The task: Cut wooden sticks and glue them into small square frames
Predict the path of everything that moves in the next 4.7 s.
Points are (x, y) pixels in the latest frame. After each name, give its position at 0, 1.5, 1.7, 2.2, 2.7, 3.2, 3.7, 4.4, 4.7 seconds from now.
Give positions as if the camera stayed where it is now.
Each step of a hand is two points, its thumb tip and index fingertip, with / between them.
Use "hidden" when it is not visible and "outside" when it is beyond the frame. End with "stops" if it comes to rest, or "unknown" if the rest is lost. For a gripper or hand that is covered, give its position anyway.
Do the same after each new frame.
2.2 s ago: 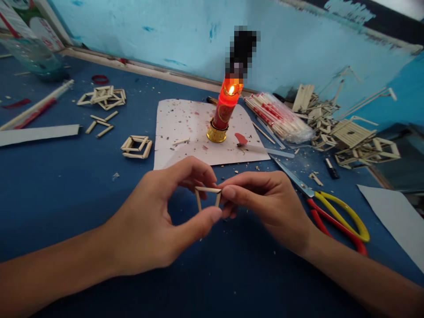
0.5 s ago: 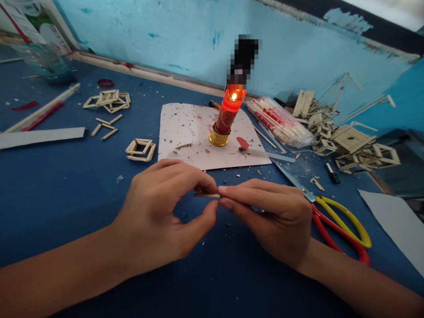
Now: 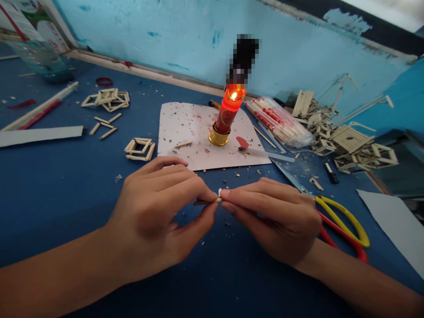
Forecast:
three-sided wooden stick frame: (209, 201) (215, 197) (211, 201) (214, 205) (217, 205) (216, 210) (207, 203) (198, 199) (196, 189)
left hand: (211, 197)/(213, 206) (212, 197)/(219, 201) (208, 197)/(218, 200) (214, 192)/(218, 204) (225, 191)/(223, 202) (223, 197)/(224, 208) (227, 208)/(218, 203) (212, 204)/(210, 209) (216, 196)/(211, 193)
right hand: (226, 202)/(220, 202) (233, 200)/(224, 198) (229, 201)/(223, 197) (220, 200)/(222, 201) (219, 199)/(226, 197) (221, 204)/(225, 201) (213, 202)/(220, 205) (215, 202)/(218, 208) (267, 155)/(270, 182)

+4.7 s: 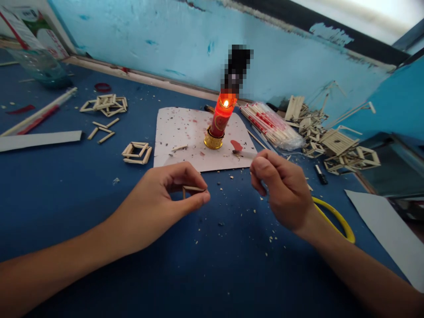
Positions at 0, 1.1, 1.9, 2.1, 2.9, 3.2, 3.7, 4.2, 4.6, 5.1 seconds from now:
three-sided wooden stick frame: (191, 191) (213, 195) (211, 213) (211, 217) (220, 209) (223, 209) (224, 211) (224, 210) (221, 200) (225, 205)
left hand: (209, 198)/(205, 194) (219, 191)/(215, 185) (219, 207)/(218, 198) (218, 210)/(216, 202) (221, 202)/(218, 193) (226, 203)/(221, 196) (227, 207)/(217, 200) (226, 210)/(216, 201) (222, 193)/(215, 185) (215, 190)/(221, 172)
right hand: (256, 158)/(259, 183) (211, 204)/(219, 200) (218, 208)/(218, 209) (217, 212)/(217, 212) (217, 206)/(218, 198) (214, 210)/(220, 203) (212, 209)/(218, 203) (214, 207)/(217, 205) (234, 203)/(227, 172) (226, 197)/(230, 194)

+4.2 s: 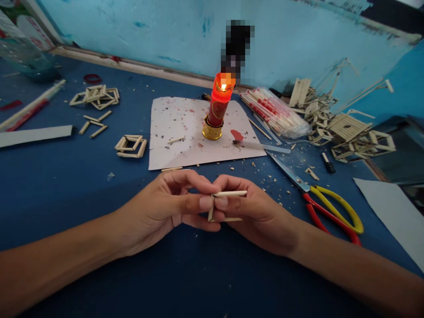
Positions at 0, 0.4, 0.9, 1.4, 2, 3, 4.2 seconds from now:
three-sided wooden stick frame: (221, 203) (217, 192) (222, 198) (226, 188) (222, 187) (208, 175) (208, 179)
left hand: (224, 203)/(212, 194) (219, 185)/(211, 177) (212, 182)/(217, 163) (201, 170)/(200, 175) (192, 154)/(190, 157) (205, 175)/(200, 170) (202, 180)/(202, 173)
right hand: (209, 200)/(214, 198) (232, 195)/(223, 162) (223, 189)/(227, 185) (228, 178)/(231, 174) (222, 181)/(229, 172) (219, 182)/(227, 163) (240, 166)/(242, 171)

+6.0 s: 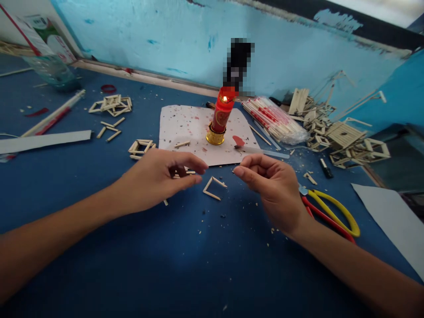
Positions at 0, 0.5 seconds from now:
left hand: (204, 178)/(206, 173) (181, 160)/(178, 171)
right hand: (228, 171)/(239, 172) (261, 162)/(273, 185)

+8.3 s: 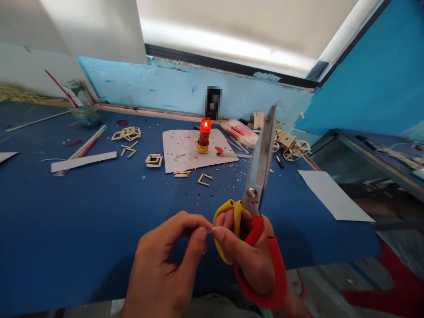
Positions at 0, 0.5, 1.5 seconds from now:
short wooden stick: (210, 231) (206, 228) (232, 244)
scissors with red and yellow handles: (252, 208) (251, 209) (287, 212)
left hand: (205, 225)/(213, 239) (210, 218)/(217, 230) (225, 248)/(232, 256)
right hand: (212, 229)/(223, 241) (217, 228)/(225, 243) (239, 233)/(252, 238)

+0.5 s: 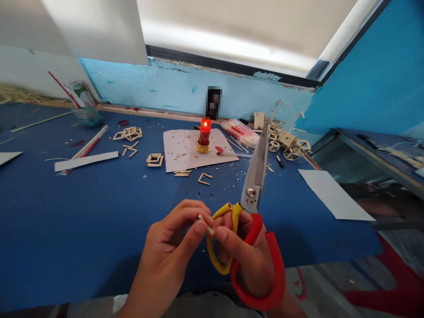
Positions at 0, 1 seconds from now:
short wooden stick: (206, 225) (231, 240)
scissors with red and yellow handles: (250, 207) (285, 209)
left hand: (210, 215)/(216, 227) (225, 244)/(231, 251)
right hand: (217, 225)/(224, 240) (237, 230)/(251, 235)

